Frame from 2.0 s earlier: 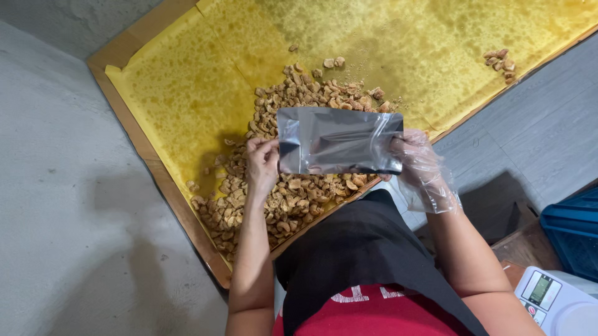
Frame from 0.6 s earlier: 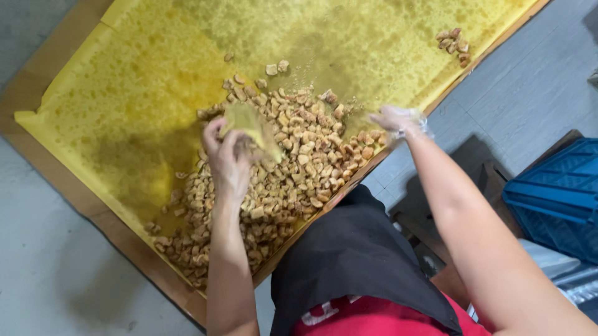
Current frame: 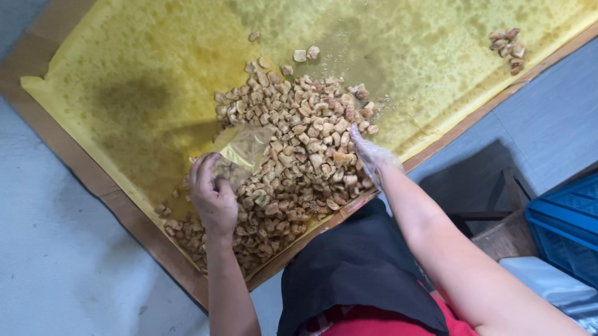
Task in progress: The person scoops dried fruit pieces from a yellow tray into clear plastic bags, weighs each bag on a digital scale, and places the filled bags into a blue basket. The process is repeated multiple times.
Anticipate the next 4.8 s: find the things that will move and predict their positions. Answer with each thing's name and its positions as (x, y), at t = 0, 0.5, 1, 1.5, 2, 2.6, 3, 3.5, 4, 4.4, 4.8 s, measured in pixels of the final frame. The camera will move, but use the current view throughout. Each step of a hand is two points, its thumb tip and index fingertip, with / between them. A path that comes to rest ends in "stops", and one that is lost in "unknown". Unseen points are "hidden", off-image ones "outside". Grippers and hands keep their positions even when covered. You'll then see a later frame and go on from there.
clear plastic bag with foil back: (242, 153) (257, 179) (309, 155) (302, 160) (274, 203) (265, 191) (286, 186) (292, 195) (276, 204) (278, 192) (313, 157)
handful of dried fruit pieces: hidden (320, 144) (317, 131) hidden hidden hidden hidden hidden hidden hidden hidden
handful of dried fruit pieces: hidden hidden hidden hidden hidden hidden hidden hidden hidden (332, 156) (325, 146)
left hand: (218, 180)/(219, 156) (255, 189)/(243, 164) (317, 165)/(279, 143) (316, 173)/(283, 146) (269, 222)/(259, 188) (259, 210)/(250, 184) (273, 204)/(268, 177) (282, 213)/(273, 187) (264, 225)/(255, 198) (274, 215)/(259, 179) (321, 166)/(292, 139)
right hand: (350, 135)/(349, 134) (351, 115)/(325, 123) (352, 105)/(314, 104) (324, 118)/(315, 108) (305, 94)/(300, 90) (310, 130)/(307, 123) (422, 99)/(418, 98) (340, 100)/(362, 80) (319, 154)/(318, 135) (321, 146)/(317, 132) (352, 135)/(320, 114)

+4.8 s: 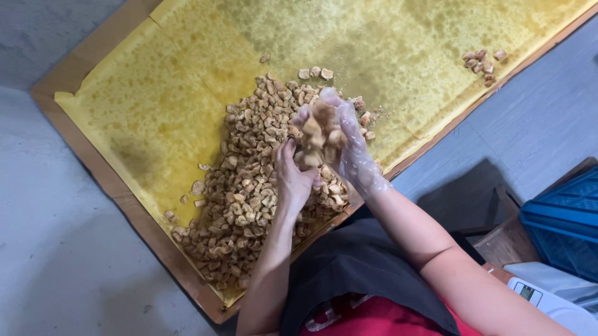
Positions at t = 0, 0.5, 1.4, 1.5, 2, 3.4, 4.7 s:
clear plastic bag with foil back: (311, 155) (315, 153) (276, 168) (272, 173) (267, 186) (294, 161) (262, 169)
handful of dried fruit pieces: (322, 129) (317, 148) hidden hidden hidden hidden hidden
left hand: (319, 163)/(292, 139) (319, 167)/(293, 136) (264, 182)/(261, 153) (261, 185)/(261, 154) (259, 197)/(257, 162) (282, 174)/(276, 145) (252, 187)/(251, 155)
right hand: (346, 115)/(318, 102) (332, 110)/(320, 105) (362, 156)/(375, 163) (346, 165)/(365, 169) (326, 151)/(330, 146) (318, 128)/(324, 113) (324, 166)/(320, 158)

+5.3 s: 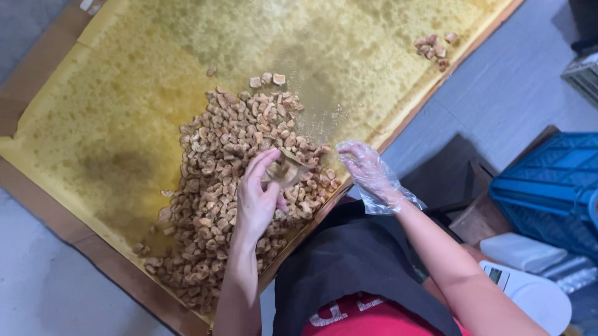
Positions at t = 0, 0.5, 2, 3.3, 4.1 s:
clear plastic bag with foil back: (285, 169) (299, 174) (476, 245) outside outside
left hand: (275, 186)/(275, 154) (289, 189)/(297, 160) (496, 264)/(527, 260) (469, 300)/(453, 286) outside
right hand: (344, 159)/(340, 152) (387, 167)/(383, 158) (554, 316)/(565, 312) outside outside

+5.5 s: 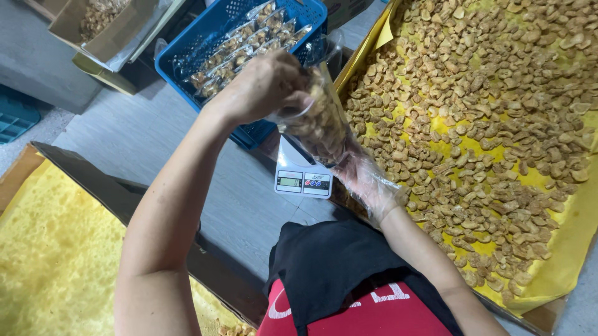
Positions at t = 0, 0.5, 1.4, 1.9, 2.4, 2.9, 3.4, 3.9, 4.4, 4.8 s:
clear plastic bag with foil back: (315, 117) (314, 111) (317, 189) (320, 189) (316, 184) (315, 190) (303, 203) (255, 134) (251, 150) (251, 150)
left hand: (308, 101)/(303, 92) (301, 100)/(292, 95) (312, 160)/(318, 145) (309, 147)/(307, 142) (319, 128)/(313, 128) (281, 155)/(270, 155) (282, 170)/(296, 164) (239, 142)/(244, 119) (265, 167)/(242, 144) (307, 272)/(308, 281)
right hand: (348, 137)/(333, 130) (343, 142)/(330, 134) (322, 157)/(311, 136) (317, 140)/(312, 136) (321, 132)/(316, 131) (328, 144)/(327, 143) (317, 157)/(309, 156) (370, 168)/(364, 167) (372, 177)/(366, 178) (365, 169)/(360, 170)

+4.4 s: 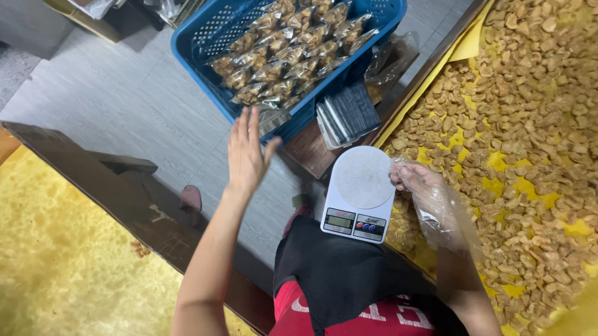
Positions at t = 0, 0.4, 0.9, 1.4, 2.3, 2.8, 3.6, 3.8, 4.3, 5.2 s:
clear plastic bag with foil back: hidden hidden hidden (312, 122) (286, 325) outside outside outside outside outside
left hand: (278, 140)/(252, 110) (314, 256)/(310, 260) (331, 116)/(329, 121) (315, 120)/(315, 130) (310, 308)/(311, 313) outside outside outside outside outside
right hand: (402, 168)/(393, 165) (396, 158)/(387, 156) (402, 158)/(392, 157) (410, 150)/(400, 149) (297, 331)/(304, 320) outside outside outside outside outside

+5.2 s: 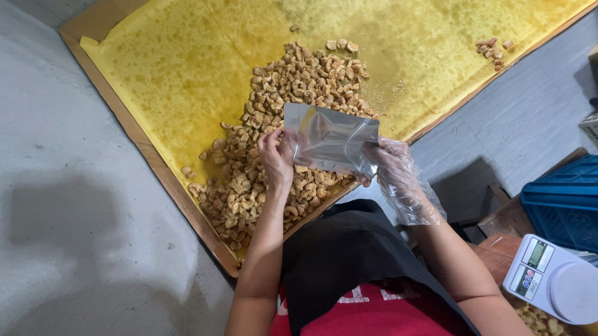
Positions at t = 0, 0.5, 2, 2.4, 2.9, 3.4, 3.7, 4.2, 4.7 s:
clear plastic bag with foil back: (331, 140) (330, 139) (342, 137) (341, 141) (340, 142) (346, 140) (345, 132) (265, 75) (226, 107)
left hand: (284, 139)/(280, 132) (279, 141)/(277, 134) (292, 143)/(294, 136) (286, 143)/(285, 136) (287, 151)/(289, 141) (280, 136)/(288, 143) (314, 144)/(316, 142) (258, 99)/(255, 65) (218, 125)/(201, 112)
right hand: (364, 147)/(355, 149) (371, 146)/(368, 149) (377, 139)/(368, 139) (383, 139)/(378, 138) (382, 143)/(375, 142) (400, 138)/(392, 135) (357, 137)/(351, 129) (326, 64)/(323, 47) (264, 31)/(265, 19)

